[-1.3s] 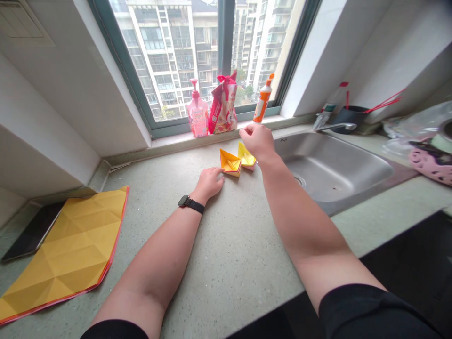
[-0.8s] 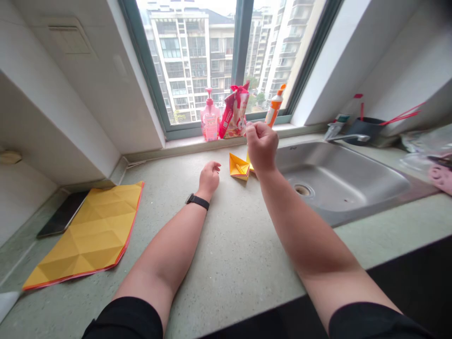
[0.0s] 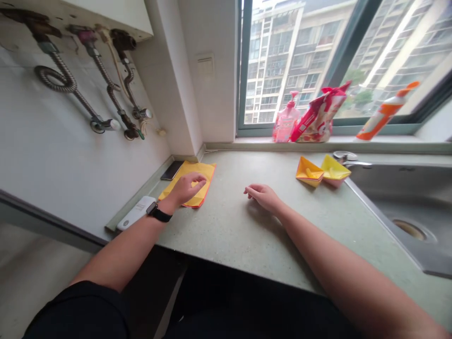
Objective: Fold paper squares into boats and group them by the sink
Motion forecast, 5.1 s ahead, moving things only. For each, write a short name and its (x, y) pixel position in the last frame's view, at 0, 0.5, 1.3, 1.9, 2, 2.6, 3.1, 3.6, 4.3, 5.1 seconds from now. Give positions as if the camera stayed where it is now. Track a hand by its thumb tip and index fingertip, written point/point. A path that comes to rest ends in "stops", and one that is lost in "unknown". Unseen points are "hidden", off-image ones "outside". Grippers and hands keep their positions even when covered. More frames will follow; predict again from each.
creased yellow paper sheet: (191, 177) (190, 181) (191, 181) (191, 181) (191, 177) (239, 180) (257, 192) (253, 189) (249, 193) (253, 189)
left hand: (206, 182)/(206, 184) (196, 205)/(195, 202) (196, 203)/(194, 203) (188, 196)/(189, 198) (185, 190)/(185, 191) (259, 202)/(253, 206) (271, 236)/(282, 229) (273, 247)/(288, 234) (274, 252)/(289, 232) (273, 251)/(288, 233)
right hand: (244, 189)/(245, 195) (246, 190)/(247, 196) (246, 190)/(246, 197) (246, 191)/(246, 196) (246, 191)/(246, 196) (274, 169)/(273, 166) (272, 180)/(267, 179) (249, 199)/(242, 200) (234, 179)/(233, 168) (241, 200)/(232, 193)

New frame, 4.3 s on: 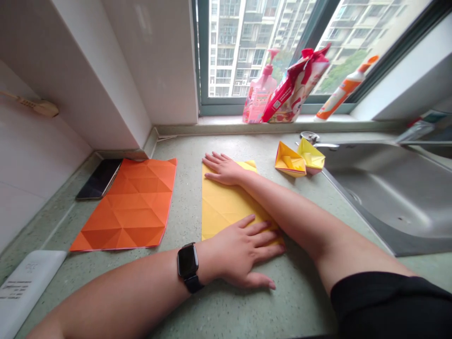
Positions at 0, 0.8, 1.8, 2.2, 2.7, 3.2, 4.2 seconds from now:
creased yellow paper sheet: (230, 200) (237, 198) (236, 201) (236, 200) (237, 202) (237, 202) (241, 200)
left hand: (278, 290)/(286, 249) (276, 288)/(285, 250) (275, 278)/(288, 244) (244, 219)/(245, 199) (261, 284)/(271, 268) (212, 265)/(219, 242) (208, 211)/(206, 213)
right hand: (205, 177)/(201, 162) (221, 213)/(206, 203) (242, 190)/(233, 184) (245, 183)/(236, 179) (248, 190)/(237, 181) (258, 189)/(245, 181) (293, 186)/(256, 189)

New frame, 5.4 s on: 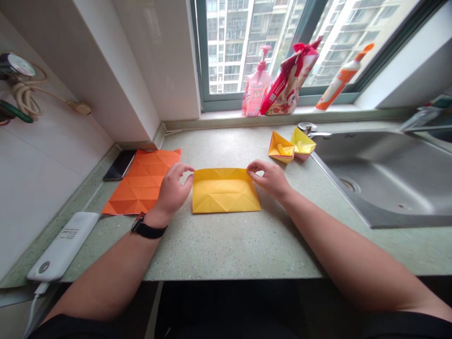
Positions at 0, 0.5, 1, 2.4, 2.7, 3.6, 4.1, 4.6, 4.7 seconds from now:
left hand: (191, 175)/(194, 173) (217, 198)/(220, 185) (218, 199)/(216, 184) (202, 209)/(219, 216) (189, 212)/(201, 216) (209, 204)/(213, 179) (204, 198)/(208, 177) (217, 211)/(221, 206) (216, 209)/(220, 206)
right hand: (249, 172)/(246, 173) (244, 173)/(237, 169) (223, 200)/(219, 181) (244, 208)/(235, 177) (250, 207)/(242, 175) (245, 176)/(241, 168) (248, 174)/(248, 176) (244, 178)/(244, 180) (243, 181)/(243, 182)

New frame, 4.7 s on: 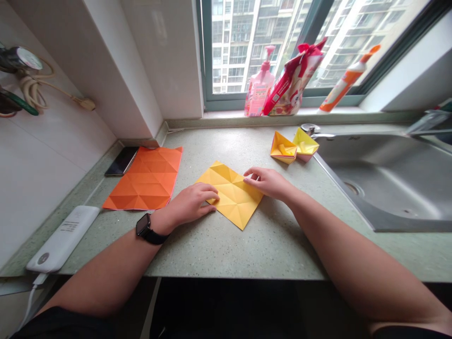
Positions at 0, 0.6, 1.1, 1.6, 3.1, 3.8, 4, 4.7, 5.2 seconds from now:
creased yellow paper sheet: (230, 194) (232, 192) (229, 185) (225, 185) (234, 190) (234, 191) (231, 186) (229, 180) (229, 180)
left hand: (216, 208)/(220, 204) (217, 207)/(221, 203) (211, 189)/(214, 193) (208, 186)/(210, 188) (211, 196)/(218, 196) (212, 198)/(217, 198) (205, 193)/(213, 193) (212, 191)/(209, 177) (215, 194)/(216, 177)
right hand: (244, 181)/(244, 181) (243, 179)/(243, 177) (249, 192)/(234, 179) (240, 183)/(236, 185) (247, 181)/(245, 165) (247, 176)/(243, 185) (254, 184)/(239, 180) (245, 188)/(242, 174) (248, 184)/(242, 167)

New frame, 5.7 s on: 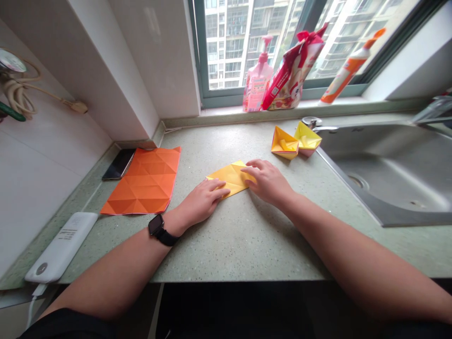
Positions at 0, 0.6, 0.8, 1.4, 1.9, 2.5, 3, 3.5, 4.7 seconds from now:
creased yellow paper sheet: (230, 178) (231, 177) (231, 177) (231, 177) (229, 177) (230, 177) (229, 178) (226, 178) (216, 178)
left hand: (222, 197)/(231, 196) (222, 198)/(226, 184) (222, 198)/(226, 184) (226, 203)/(231, 189) (229, 207)/(236, 190) (219, 216)/(228, 199) (218, 216)/(224, 199) (208, 186)/(203, 177) (225, 202)/(223, 200)
right hand: (246, 180)/(239, 175) (232, 207)/(224, 200) (237, 201)/(231, 199) (256, 181)/(257, 180) (241, 193)/(237, 197) (233, 202)/(231, 203) (258, 187)/(252, 189) (248, 183)/(246, 183) (234, 195)/(223, 184)

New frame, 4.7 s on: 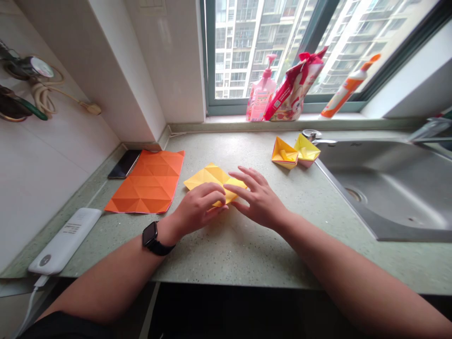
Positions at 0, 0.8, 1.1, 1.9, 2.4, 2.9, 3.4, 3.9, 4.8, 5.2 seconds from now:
left hand: (225, 206)/(223, 204) (220, 209)/(219, 212) (221, 211)/(228, 213) (217, 211)/(223, 201) (222, 209)/(228, 211) (224, 211)/(230, 209) (222, 213)/(227, 213) (221, 224)/(226, 217) (221, 222)/(230, 211) (222, 223)/(229, 213)
right hand: (234, 200)/(224, 189) (245, 199)/(239, 203) (250, 193)/(244, 193) (240, 191)/(233, 183) (237, 190)/(234, 191) (233, 206)/(231, 209) (231, 216)/(227, 218) (241, 198)/(245, 206) (239, 196)/(236, 199) (239, 196)/(241, 204)

